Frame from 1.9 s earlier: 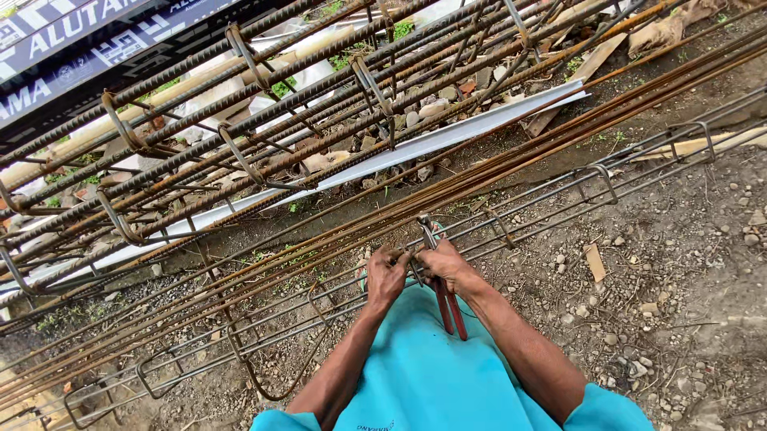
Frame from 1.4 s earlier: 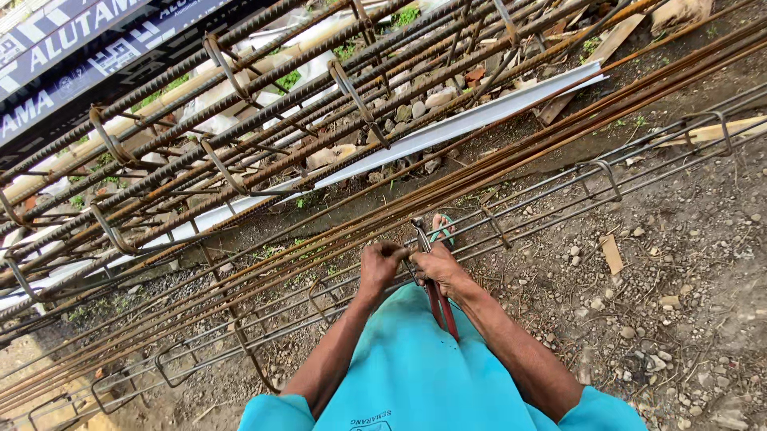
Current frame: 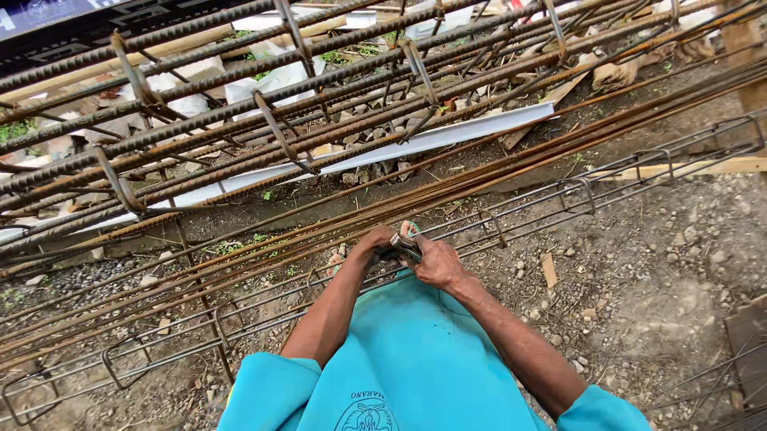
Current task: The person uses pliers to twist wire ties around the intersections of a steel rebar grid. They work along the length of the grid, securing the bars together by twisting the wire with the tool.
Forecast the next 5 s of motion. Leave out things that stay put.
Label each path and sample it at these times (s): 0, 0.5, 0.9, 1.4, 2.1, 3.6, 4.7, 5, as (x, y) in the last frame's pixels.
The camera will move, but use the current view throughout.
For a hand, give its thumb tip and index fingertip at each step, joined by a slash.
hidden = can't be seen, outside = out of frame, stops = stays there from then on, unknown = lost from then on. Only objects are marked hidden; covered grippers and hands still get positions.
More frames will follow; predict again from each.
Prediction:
red-handled pliers: (410, 250) (444, 273) (420, 284) (419, 296) (424, 231) (393, 303) (398, 297) (400, 305)
left hand: (411, 237)/(400, 250) (414, 248)/(410, 251) (421, 256)/(418, 256) (414, 247)/(411, 250) (410, 248)/(405, 255) (387, 244)/(388, 248) (397, 245)/(395, 251) (394, 246)/(393, 256)
right hand: (406, 260)/(414, 253) (419, 256)/(422, 258) (407, 259)/(410, 261) (411, 271)/(409, 279) (416, 243)/(419, 240) (396, 309)/(389, 277) (393, 294)/(391, 281) (393, 296)/(393, 288)

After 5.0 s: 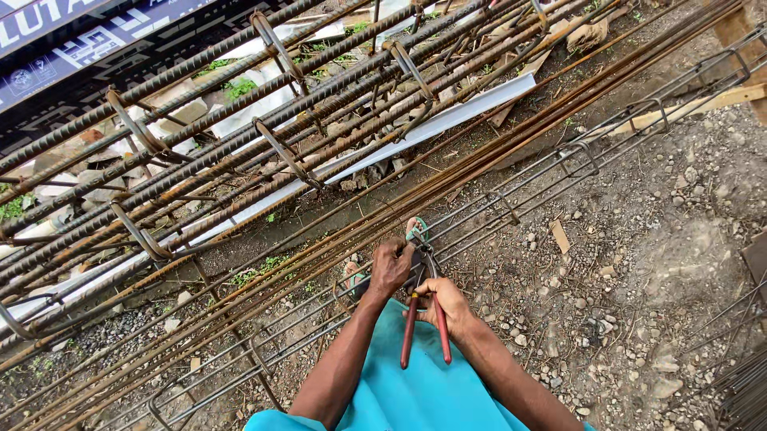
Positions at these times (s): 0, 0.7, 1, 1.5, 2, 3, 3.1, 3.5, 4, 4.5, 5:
red-handled pliers: (427, 299) (416, 291) (423, 294) (447, 293) (453, 269) (476, 274) (482, 279) (492, 303) (488, 263) (499, 271) (519, 271)
left hand: (409, 244)/(409, 254) (412, 245)/(413, 250) (413, 248)/(413, 253) (426, 257)/(442, 245) (457, 262)/(460, 249) (488, 278)/(485, 257) (490, 284)/(484, 269) (482, 289)/(479, 270) (487, 267)/(476, 266) (490, 291)/(481, 266) (472, 233)/(464, 231)
right hand: (418, 292)/(416, 284) (405, 282)/(405, 279) (409, 278)/(410, 279) (428, 278)/(431, 281) (457, 282)/(468, 284) (489, 269)/(491, 258) (489, 275)/(493, 263) (479, 305)/(487, 309) (509, 267)/(516, 273) (512, 272)/(516, 267) (543, 279)/(531, 253)

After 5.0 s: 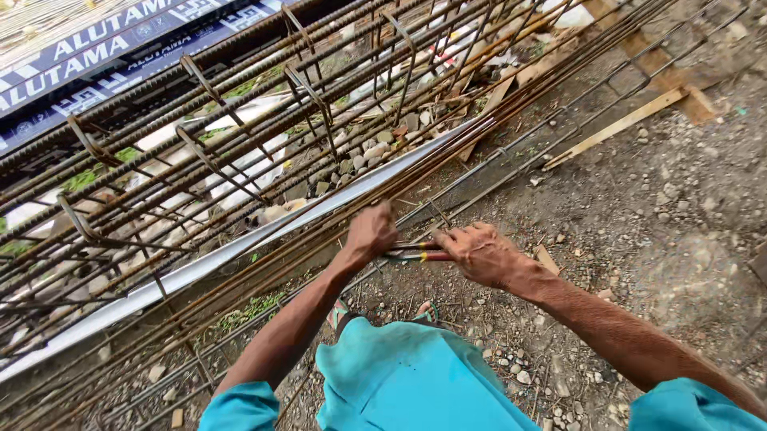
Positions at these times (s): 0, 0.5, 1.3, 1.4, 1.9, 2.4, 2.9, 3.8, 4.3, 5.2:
red-handled pliers: (428, 251) (546, 282) (459, 279) (453, 269) (419, 289) (419, 293) (436, 304) (410, 302) (394, 277) (393, 290)
thin tie wire: hidden (527, 235) (473, 332) (469, 332) (423, 338) (424, 338) (446, 343) (392, 285) (372, 275) (380, 276)
left hand: (395, 228)/(390, 228) (428, 273)/(435, 258) (386, 281)/(370, 271) (386, 280)/(372, 272) (379, 284)/(376, 276) (376, 286)/(376, 278) (380, 281)/(376, 281) (366, 267)/(371, 274) (365, 269)/(371, 275) (379, 274)/(379, 274)
right hand: (448, 255)/(438, 234) (527, 282)/(520, 265) (462, 282)/(455, 279) (446, 276)/(446, 275) (414, 274)/(414, 276) (415, 271)/(415, 273) (434, 280)/(434, 281) (396, 292)/(394, 287) (376, 277)/(382, 282) (380, 280)/(378, 284)

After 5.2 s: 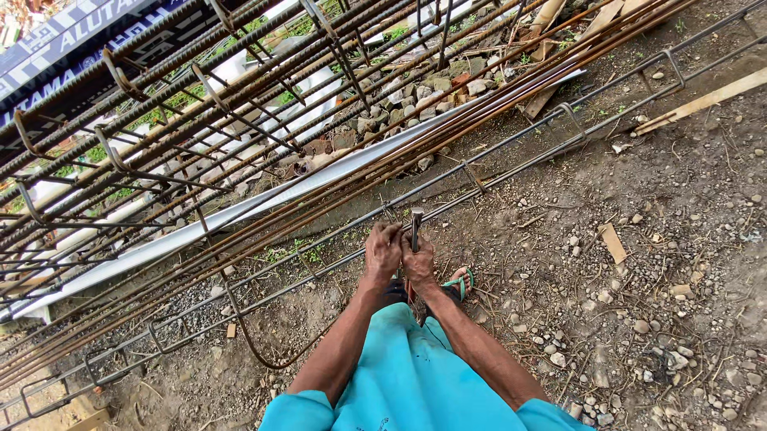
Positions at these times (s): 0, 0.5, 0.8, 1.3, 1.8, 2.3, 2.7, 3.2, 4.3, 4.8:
red-handled pliers: (415, 249) (416, 251) (421, 254) (400, 272) (388, 279) (431, 252) (436, 256) (430, 283) (421, 282) (423, 277)
thin tie wire: (401, 233) (401, 233) (403, 238) (391, 249) (385, 249) (410, 232) (403, 233) (403, 234) hidden hidden
left hand: (398, 231)/(398, 231) (394, 227)/(388, 222) (400, 225)/(395, 235) (405, 232)/(404, 238) (402, 230)/(398, 237) (405, 231)/(401, 238) (407, 228)/(402, 236) (409, 228)/(401, 237) (431, 241)/(415, 252) (427, 240)/(431, 247)
right hand: (401, 237)/(399, 241) (402, 237)/(397, 240) (402, 238)/(399, 244) (391, 249)/(389, 254) (381, 251)/(382, 258) (422, 234)/(421, 238) (423, 260)/(430, 258) (426, 281)/(417, 269) (415, 305)/(428, 276) (416, 284)/(422, 290)

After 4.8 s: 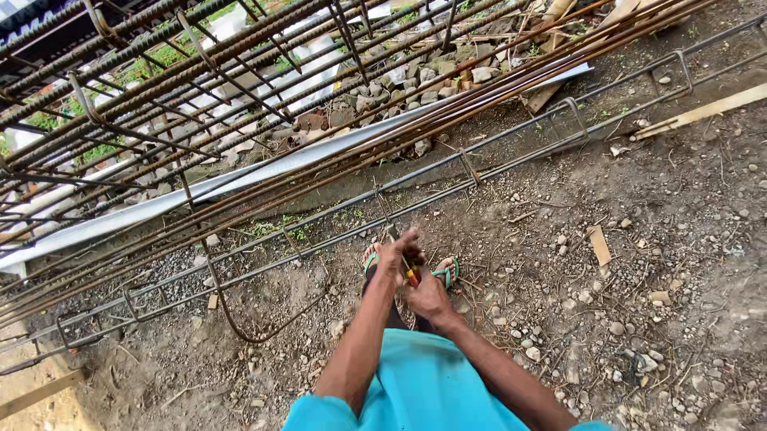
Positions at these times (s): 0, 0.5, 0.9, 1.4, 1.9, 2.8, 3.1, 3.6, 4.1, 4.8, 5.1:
red-handled pliers: (407, 268) (413, 271) (415, 276) (438, 271) (524, 253) (532, 229) (503, 191) (493, 188) (490, 183) (496, 215) (491, 217)
thin tie wire: hidden hidden hidden hidden (502, 219) (474, 192) (472, 187) (465, 184) (469, 181) stops
left hand: (415, 232)/(418, 239) (418, 232)/(418, 244) (415, 228)/(419, 245) (441, 219)/(448, 235) (480, 205)/(492, 201) (480, 200)/(476, 195) (455, 183)/(451, 194) (453, 180)/(455, 179) (459, 175)/(460, 177) (470, 173)/(461, 173) (466, 176)/(461, 185)
right hand: (399, 275)/(405, 281) (410, 296)/(414, 301) (413, 297)/(410, 299) (429, 283)/(429, 290) (497, 260)/(509, 239) (518, 241)/(515, 239) (500, 202)/(493, 190) (485, 191)/(485, 191) (484, 186)/(480, 184) (480, 186)/(477, 192) (483, 189)/(482, 191)

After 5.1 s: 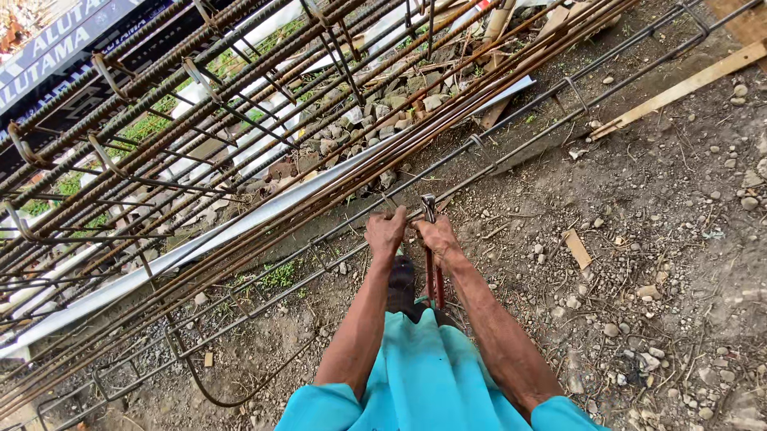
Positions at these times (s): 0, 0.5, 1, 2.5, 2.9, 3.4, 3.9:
red-handled pliers: (433, 249) (419, 275) (411, 272) (403, 284) (417, 264) (431, 272) (425, 274)
thin tie wire: (410, 219) (407, 231) (407, 229) (398, 233) hidden hidden hidden
left hand: (400, 214)/(399, 222) (407, 219)/(405, 225) (409, 225)/(401, 231) (392, 247)/(396, 245) (447, 246)/(420, 249) (441, 235)/(435, 247) (413, 247)/(407, 243)
right hand: (419, 224)/(422, 224) (404, 241)/(405, 240) (401, 239)/(403, 240) (390, 273)/(391, 263) (411, 279)/(421, 259) (434, 300)/(448, 296) (415, 305)/(420, 310)

